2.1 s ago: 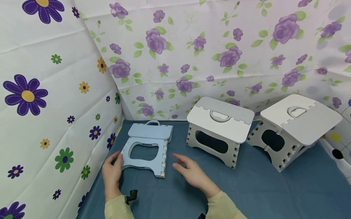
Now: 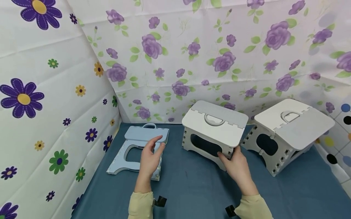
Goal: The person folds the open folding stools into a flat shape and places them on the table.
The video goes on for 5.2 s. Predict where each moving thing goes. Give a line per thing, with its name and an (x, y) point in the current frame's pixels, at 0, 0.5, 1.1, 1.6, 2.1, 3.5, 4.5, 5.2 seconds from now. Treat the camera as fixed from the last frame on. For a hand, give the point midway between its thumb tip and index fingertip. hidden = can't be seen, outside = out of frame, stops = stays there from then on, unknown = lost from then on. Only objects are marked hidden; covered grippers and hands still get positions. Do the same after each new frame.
white and gray folding stool: (214, 132) (214, 132) (212, 135) (206, 140) (202, 143) stops
left hand: (161, 139) (164, 140) (168, 141) (175, 146) (181, 155) (182, 159) stops
right hand: (222, 147) (223, 148) (221, 150) (219, 152) (217, 153) (214, 162) stops

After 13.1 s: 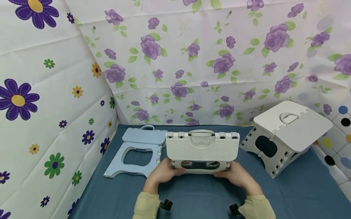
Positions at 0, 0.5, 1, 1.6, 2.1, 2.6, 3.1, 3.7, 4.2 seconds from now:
right hand: (212, 165) (212, 166) (213, 167) (219, 165) (218, 166) stops

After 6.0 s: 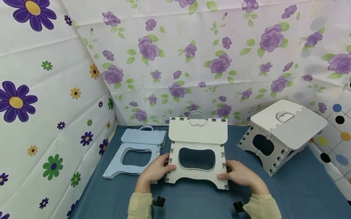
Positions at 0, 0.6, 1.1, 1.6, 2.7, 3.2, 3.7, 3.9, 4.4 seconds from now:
white and gray folding stool: (197, 151) (197, 153) (195, 157) (194, 159) stops
left hand: (175, 159) (174, 159) (171, 161) (169, 166) (168, 153) stops
right hand: (215, 170) (214, 171) (214, 171) (213, 172) (211, 170) (211, 166) (212, 164) (212, 164) (216, 158)

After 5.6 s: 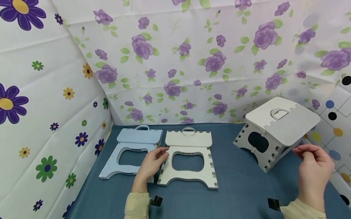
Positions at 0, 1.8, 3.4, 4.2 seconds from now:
white and gray folding stool: (277, 130) (277, 130) (274, 144) (263, 147)
left hand: (167, 150) (166, 150) (174, 151) (218, 157)
right hand: (296, 147) (301, 130) (290, 155) (275, 159)

